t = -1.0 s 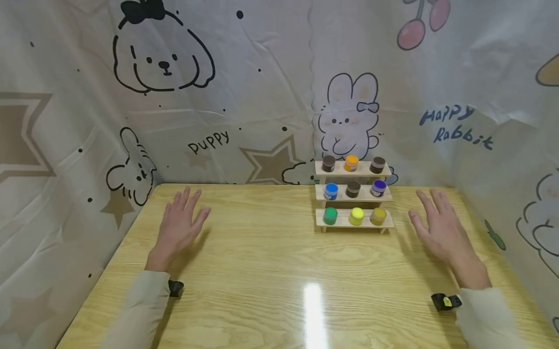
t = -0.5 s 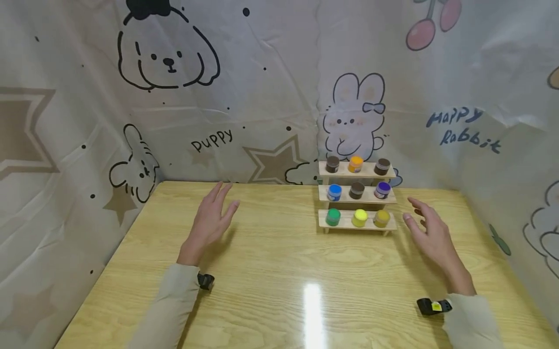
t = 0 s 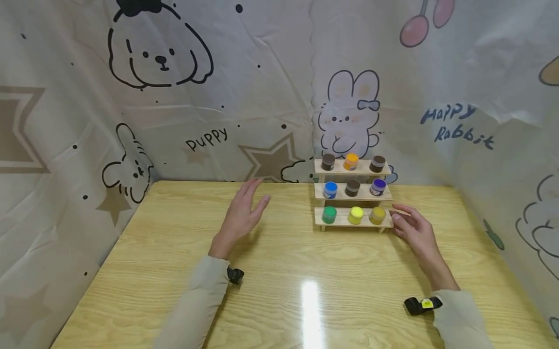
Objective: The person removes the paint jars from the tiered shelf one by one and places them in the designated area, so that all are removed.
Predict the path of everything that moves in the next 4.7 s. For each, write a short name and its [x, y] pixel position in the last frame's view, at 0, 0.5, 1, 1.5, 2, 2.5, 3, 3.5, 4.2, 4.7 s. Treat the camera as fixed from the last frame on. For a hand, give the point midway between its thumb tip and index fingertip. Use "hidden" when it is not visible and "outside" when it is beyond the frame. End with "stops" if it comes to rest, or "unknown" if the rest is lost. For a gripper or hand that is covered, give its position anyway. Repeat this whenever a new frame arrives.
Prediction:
brown-lidded paint jar: [328, 161] [328, 161] [328, 161] [328, 162] [326, 162] [311, 162] [289, 176] [281, 191] [278, 197] [279, 197]
left hand: [266, 186] [294, 172] [318, 162] [328, 158] [327, 158] [313, 159] [291, 175] [282, 188] [280, 195] [281, 195]

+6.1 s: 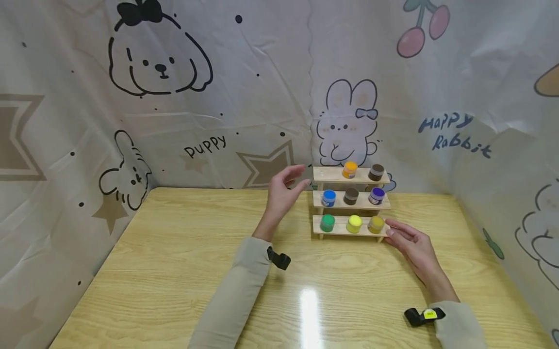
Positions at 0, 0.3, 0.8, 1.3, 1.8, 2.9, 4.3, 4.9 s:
orange-lidded paint jar: [349, 170] [349, 170] [349, 170] [349, 170] [350, 169] [343, 172] [277, 194] [256, 198]
left hand: [305, 174] [318, 170] [334, 163] [341, 162] [350, 164] [341, 169] [279, 190] [259, 195]

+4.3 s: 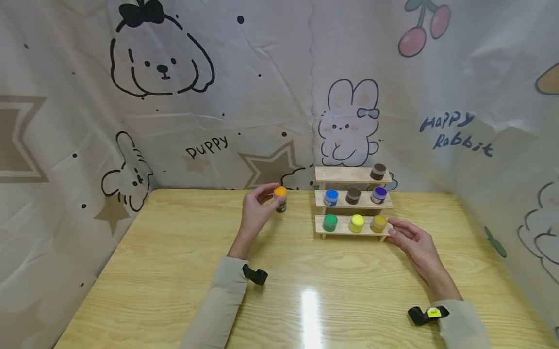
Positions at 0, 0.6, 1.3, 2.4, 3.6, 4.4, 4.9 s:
orange-lidded paint jar: [279, 194] [259, 198] [259, 205] stops
left hand: [281, 190] [261, 195] [260, 202] [258, 197] [311, 185] [352, 168] [367, 164]

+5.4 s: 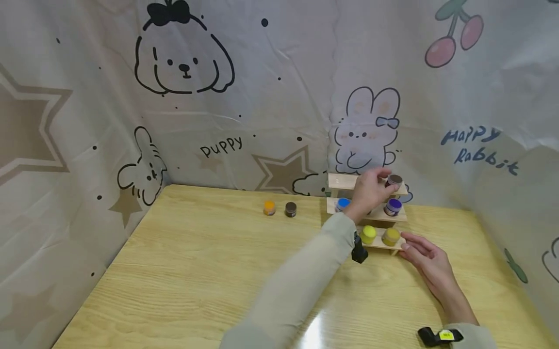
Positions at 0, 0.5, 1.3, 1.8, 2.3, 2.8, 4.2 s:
brown-lidded paint jar: [394, 181] [395, 182] [380, 189] [354, 189] [318, 191] [295, 195] [253, 201]
left hand: [391, 178] [393, 180] [378, 187] [353, 188] [318, 189] [294, 193] [253, 199]

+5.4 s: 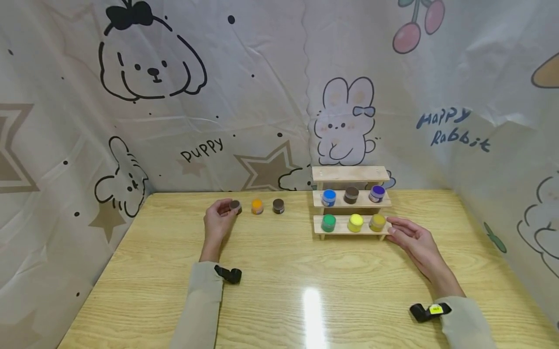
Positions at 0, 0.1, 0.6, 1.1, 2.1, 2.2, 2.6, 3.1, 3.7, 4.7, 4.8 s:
blue-lidded paint jar: [328, 198] [328, 198] [328, 198] [328, 198] [328, 198] [328, 198] [329, 197] [330, 197] [321, 204] [284, 223] [283, 224]
left hand: [236, 204] [236, 204] [244, 192] [261, 189] [305, 195] [311, 195] [326, 194] [329, 193] [321, 201] [286, 220] [284, 221]

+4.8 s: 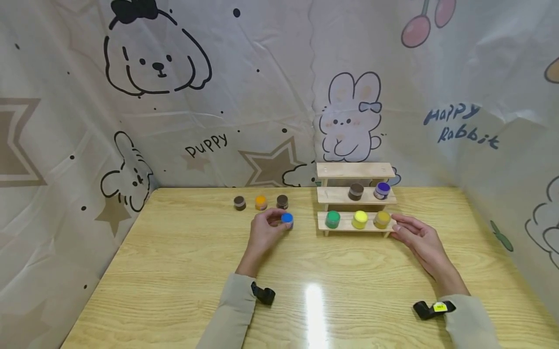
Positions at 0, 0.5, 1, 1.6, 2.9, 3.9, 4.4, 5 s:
brown-lidded paint jar: [355, 192] [355, 192] [355, 192] [355, 192] [356, 192] [353, 192] [341, 195] [318, 200]
left hand: [288, 217] [284, 219] [284, 217] [296, 206] [354, 189] [352, 190] [340, 194] [317, 198]

